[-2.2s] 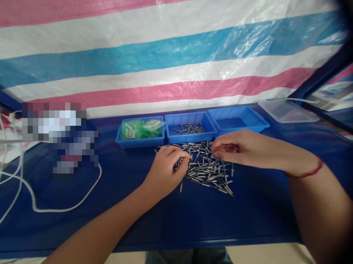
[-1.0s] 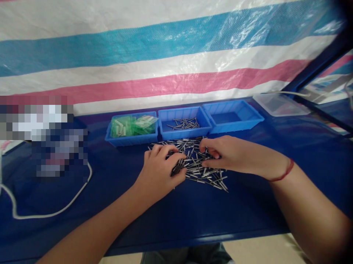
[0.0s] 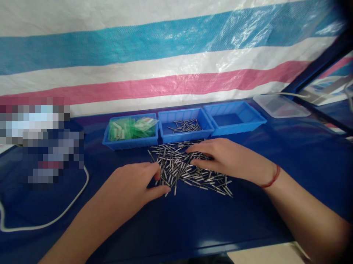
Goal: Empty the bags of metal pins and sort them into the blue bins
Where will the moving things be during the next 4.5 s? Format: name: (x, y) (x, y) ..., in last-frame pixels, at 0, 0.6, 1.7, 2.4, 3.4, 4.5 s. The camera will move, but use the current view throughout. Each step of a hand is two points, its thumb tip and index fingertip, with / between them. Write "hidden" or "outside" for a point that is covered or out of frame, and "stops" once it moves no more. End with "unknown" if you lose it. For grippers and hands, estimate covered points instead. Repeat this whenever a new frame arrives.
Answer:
slim metal pin: hidden hidden (174, 158) (198, 118) (230, 116) (230, 116)
left hand: (167, 187)/(157, 185) (171, 179)/(163, 185) (179, 164)/(179, 162) (172, 157)/(173, 150) (174, 163)/(172, 165) (176, 158)/(173, 158)
right hand: (192, 164)/(184, 154) (181, 166)/(178, 168) (178, 158)/(178, 161) (209, 123)/(208, 127) (182, 162)/(177, 164) (178, 160)/(172, 161)

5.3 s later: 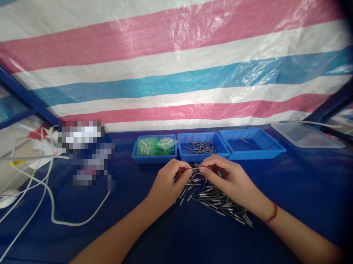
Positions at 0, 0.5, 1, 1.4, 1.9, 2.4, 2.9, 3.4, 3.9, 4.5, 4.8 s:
slim metal pin: (196, 168) (233, 142) (235, 146) (236, 151) stops
slim metal pin: hidden hidden hidden (196, 176) (192, 175) (197, 173) (193, 175) (212, 153) (225, 151) (241, 149) (241, 149)
left hand: (190, 171)/(191, 173) (209, 211)/(206, 195) (202, 194)/(203, 195) (195, 178)/(198, 179) (190, 174)/(193, 175) (198, 178)/(199, 176) (199, 180)/(195, 179) (197, 182)/(196, 175) (205, 200)/(207, 194) (195, 181)/(194, 182) (192, 175)/(193, 176)
right hand: (201, 170)/(199, 171) (238, 140)/(238, 140) (213, 160)/(210, 160) (205, 180)/(198, 177) (197, 180)/(198, 186) (201, 174)/(200, 177) (202, 175)/(198, 176) (218, 156)/(218, 159) (232, 146)/(234, 144) (206, 179)/(204, 181) (201, 178)/(196, 178)

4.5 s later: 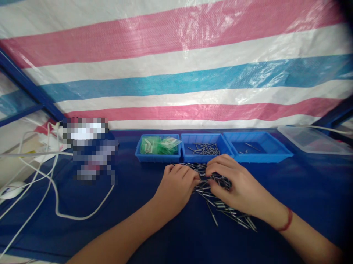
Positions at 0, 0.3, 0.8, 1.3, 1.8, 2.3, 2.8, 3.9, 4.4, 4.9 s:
slim metal pin: hidden (198, 173) (198, 175) (200, 170) (245, 143) hidden hidden hidden hidden hidden
slim metal pin: hidden hidden hidden hidden hidden hidden (198, 174) (196, 173) (237, 135) hidden
left hand: (198, 181)/(197, 182) (196, 175)/(197, 176) (195, 173)/(197, 172) (195, 171)/(196, 172) (203, 196)/(206, 189) (200, 188)/(198, 187) (195, 174)/(197, 177) (200, 177)/(196, 175) (204, 205)/(208, 200) (204, 203)/(202, 201)
right hand: (210, 179)/(208, 181) (205, 178)/(200, 178) (200, 180)/(192, 179) (205, 173)/(203, 174) (250, 141)/(249, 142) (229, 157)/(225, 157) (204, 180)/(200, 180) (206, 177)/(202, 177) (244, 142)/(245, 146) (236, 147)/(236, 149)

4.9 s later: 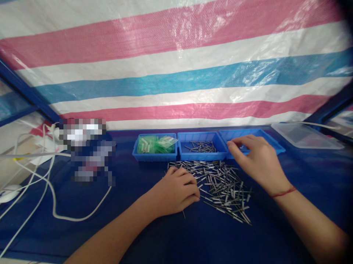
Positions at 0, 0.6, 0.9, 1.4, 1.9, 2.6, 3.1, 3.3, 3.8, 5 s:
slim metal pin: hidden hidden (193, 170) (195, 170) (191, 169) (232, 142) hidden hidden hidden hidden
slim metal pin: hidden hidden hidden hidden hidden hidden (201, 179) (199, 176) (198, 174) (238, 140)
left hand: (200, 200)/(199, 198) (198, 182)/(196, 183) (191, 171)/(193, 176) (195, 174)/(197, 174) (192, 171)/(191, 170) (188, 212)/(191, 201) (200, 185)/(201, 189) (200, 175)/(195, 177) (203, 178)/(204, 181) (194, 188)/(195, 186)
right hand: (230, 144)/(230, 147) (203, 171)/(202, 176) (199, 172)/(196, 173) (199, 172)/(198, 172) (200, 171)/(196, 174) (236, 140)/(236, 141) (206, 179)/(200, 179) (202, 183)/(198, 176) (201, 176)/(200, 176) (240, 139)/(242, 140)

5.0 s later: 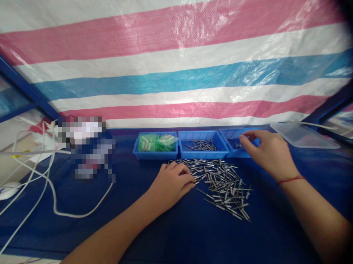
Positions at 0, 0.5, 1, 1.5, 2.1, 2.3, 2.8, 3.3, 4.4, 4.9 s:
slim metal pin: hidden hidden (196, 171) (194, 168) (195, 169) (195, 166) (200, 165) (242, 135) hidden hidden
left hand: (195, 186)/(195, 184) (197, 186)/(195, 186) (197, 174)/(199, 178) (191, 167)/(191, 162) (192, 168)/(193, 168) (191, 167)/(192, 167) (195, 173)/(196, 170) (197, 188)/(198, 184) (190, 170)/(191, 172) (196, 173)/(197, 176)
right hand: (240, 138)/(242, 139) (209, 162)/(207, 163) (199, 174)/(196, 173) (197, 170)/(195, 171) (195, 172)/(192, 177) (198, 169)/(195, 171) (203, 164)/(203, 168) (246, 134)/(247, 134) (199, 173)/(196, 169) (202, 168)/(201, 170)

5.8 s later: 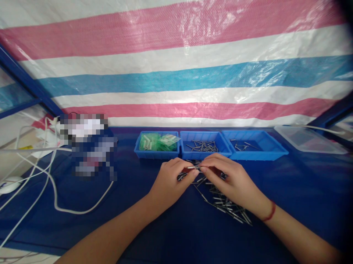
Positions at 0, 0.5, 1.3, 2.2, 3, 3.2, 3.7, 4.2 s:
slim metal pin: (194, 168) (244, 137) hidden hidden hidden hidden hidden hidden
slim metal pin: hidden hidden (197, 171) (196, 169) (239, 140) hidden hidden hidden
left hand: (197, 172)/(196, 171) (204, 199)/(203, 195) (197, 173)/(200, 175) (194, 169)/(195, 168) (199, 185)/(200, 179) (198, 189)/(199, 185) (194, 178)/(193, 177) (192, 175)/(192, 178)
right hand: (204, 170)/(200, 172) (251, 139)/(252, 145) (201, 177)/(197, 174) (195, 176)/(193, 178) (244, 140)/(245, 142) (252, 141)/(255, 144) (210, 167)/(208, 165) (200, 178)/(196, 180)

